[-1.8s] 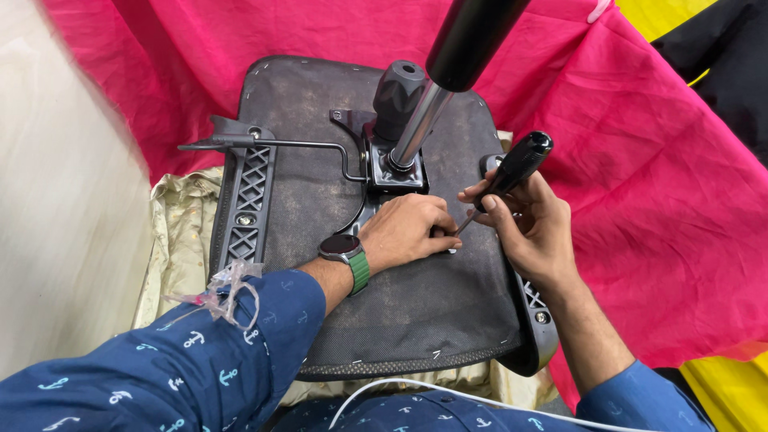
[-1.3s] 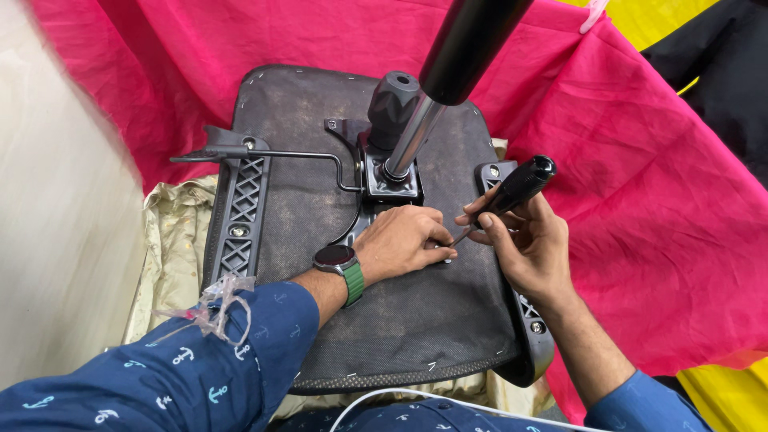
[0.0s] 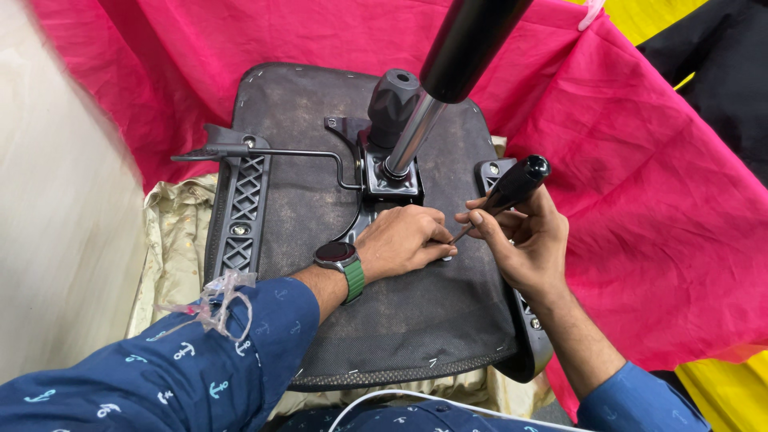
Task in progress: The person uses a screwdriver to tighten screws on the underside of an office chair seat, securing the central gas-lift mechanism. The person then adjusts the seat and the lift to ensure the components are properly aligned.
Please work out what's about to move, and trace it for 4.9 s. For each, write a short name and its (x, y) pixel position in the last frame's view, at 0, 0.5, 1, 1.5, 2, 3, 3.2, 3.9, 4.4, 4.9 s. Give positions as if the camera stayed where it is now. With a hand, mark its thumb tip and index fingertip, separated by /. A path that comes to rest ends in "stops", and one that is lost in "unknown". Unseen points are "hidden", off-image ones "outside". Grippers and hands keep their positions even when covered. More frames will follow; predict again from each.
black-handled screwdriver: (504, 194) (491, 184) (496, 192) (507, 196) stops
left hand: (453, 255)/(446, 248) (450, 252)/(443, 246) (437, 239)/(453, 240) (425, 239)/(452, 239) (437, 246)/(451, 243) (455, 254)/(450, 241) stops
right hand: (478, 213)/(497, 190) (481, 211)/(482, 172) (484, 218)/(489, 172) (494, 216)/(498, 180) (491, 219)/(499, 184) (487, 218)/(499, 188) (487, 217)/(491, 188) (469, 234)/(468, 208) (486, 217)/(474, 197) (481, 221)/(475, 203)

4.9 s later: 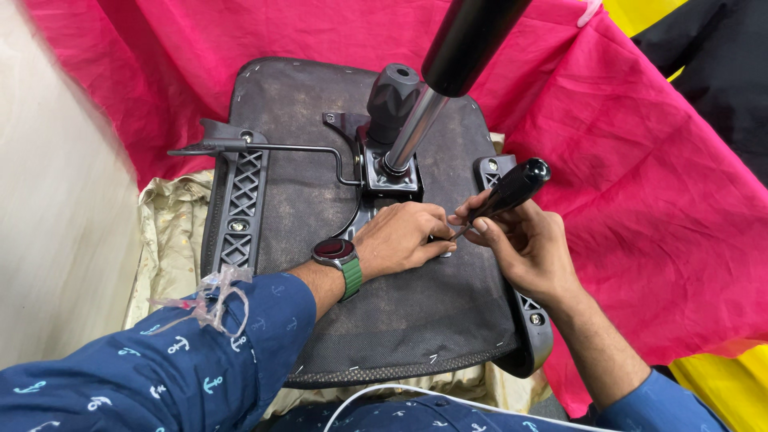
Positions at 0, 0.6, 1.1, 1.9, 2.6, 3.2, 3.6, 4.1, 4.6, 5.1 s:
black-handled screwdriver: (504, 196) (500, 189) (500, 185) (497, 190) (492, 186) (601, 242) hidden hidden hidden hidden
left hand: (452, 251)/(445, 244) (452, 249)/(444, 243) (452, 249)/(446, 242) (454, 249)/(446, 241) (455, 249)/(443, 244) (450, 248)/(449, 242) (452, 250)/(448, 245) (453, 250)/(447, 246) (453, 249)/(447, 246) (458, 227)/(445, 226)
right hand: (480, 219)/(474, 201) (477, 213)/(474, 195) (486, 205)/(486, 169) (473, 215)/(479, 189) (472, 210)/(479, 183) (604, 234)/(588, 230) (526, 303)/(540, 304) (520, 313)/(533, 317) (516, 308)/(523, 314) (522, 304)/(524, 307)

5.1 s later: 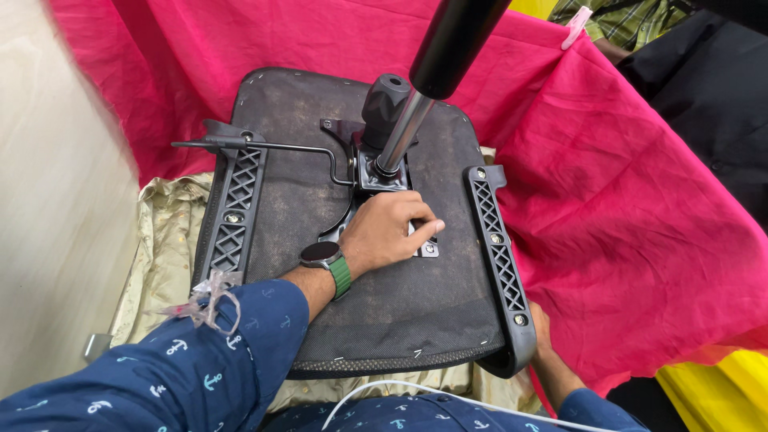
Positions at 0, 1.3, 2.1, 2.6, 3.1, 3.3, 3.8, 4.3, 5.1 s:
black-handled screwdriver: hidden (390, 234) (461, 194) (463, 148) (470, 128) (474, 130) (453, 121) (447, 125) (447, 126)
small silver screw: hidden (349, 242) (421, 201) (438, 152) hidden hidden hidden hidden hidden
left hand: (442, 226)/(431, 225) (316, 243)/(314, 231) (315, 165)/(309, 163) (336, 126)/(332, 117) (366, 115)/(379, 106) (371, 131)/(377, 122) (393, 147)/(380, 120) stops
right hand: (508, 307)/(510, 310) (362, 245)/(353, 237) (432, 188)/(428, 198) (444, 135)/(443, 153) (450, 111)/(445, 123) (455, 104)/(448, 116) (437, 125)/(448, 110) (431, 128)/(436, 113) (433, 129)/(438, 114)

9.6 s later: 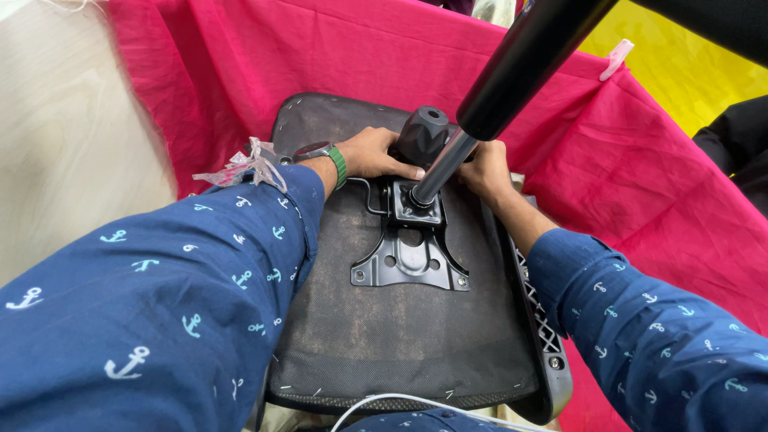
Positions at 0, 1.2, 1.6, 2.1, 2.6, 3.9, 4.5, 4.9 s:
black-handled screwdriver: hidden hidden hidden hidden hidden hidden (470, 156) (495, 158)
right hand: (449, 162)/(452, 157) (444, 158)/(449, 154) (441, 158)/(448, 156) (443, 156)/(448, 158) (443, 152)/(449, 155) (443, 161)/(448, 149) (447, 162)/(448, 145) (485, 141)/(474, 136)

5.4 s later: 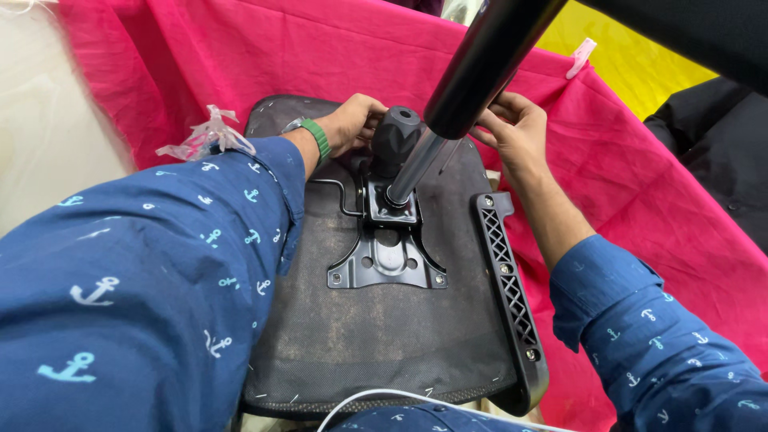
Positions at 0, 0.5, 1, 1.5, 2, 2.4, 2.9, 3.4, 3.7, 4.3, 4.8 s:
left hand: (392, 105)/(378, 117) (413, 108)/(420, 131) (410, 112)/(410, 131) (410, 109)/(410, 129) (410, 110)/(410, 130) (409, 110)/(411, 129) (405, 110)/(406, 128) (403, 108)/(407, 127) (393, 98)/(390, 123) (370, 156)/(370, 151) (370, 156)/(371, 151)
right hand: (476, 107)/(479, 91) (470, 98)/(534, 40) (465, 97)/(505, 53) (459, 107)/(508, 53) (461, 102)/(503, 55) (462, 106)/(501, 65) (465, 96)/(508, 56) (469, 89)/(508, 48) (474, 81)/(506, 48) (472, 81)/(479, 66) (466, 89)/(478, 71)

